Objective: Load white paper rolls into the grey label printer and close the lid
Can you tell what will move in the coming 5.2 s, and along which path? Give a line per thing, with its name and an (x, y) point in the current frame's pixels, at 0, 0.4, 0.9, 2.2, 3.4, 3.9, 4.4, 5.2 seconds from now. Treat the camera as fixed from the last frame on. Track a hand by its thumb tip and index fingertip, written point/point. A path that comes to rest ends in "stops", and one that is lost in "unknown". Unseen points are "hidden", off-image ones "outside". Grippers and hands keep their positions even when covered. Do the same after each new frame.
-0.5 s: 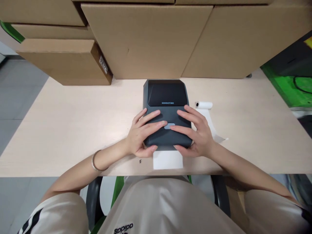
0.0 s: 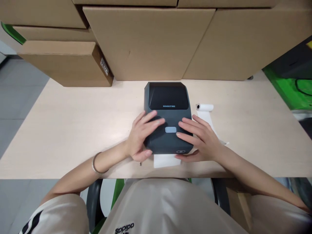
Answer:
grey label printer lid: (169, 118) (181, 90) (173, 35) stops
wide white paper roll: (167, 161) (167, 161) (167, 161) (196, 99) (191, 98) stops
narrow white paper roll: (205, 107) (205, 107) (205, 107) hidden (248, 120) (166, 113) (165, 108) (163, 111)
left hand: (151, 154)/(158, 121) (145, 117)/(142, 98) (150, 116)/(145, 97) stops
right hand: (174, 152)/(173, 136) (200, 115)/(200, 91) outside (195, 108)/(190, 93) (241, 125)/(223, 119) (161, 108)/(159, 109) (158, 103)/(159, 102) (175, 148)/(163, 142)

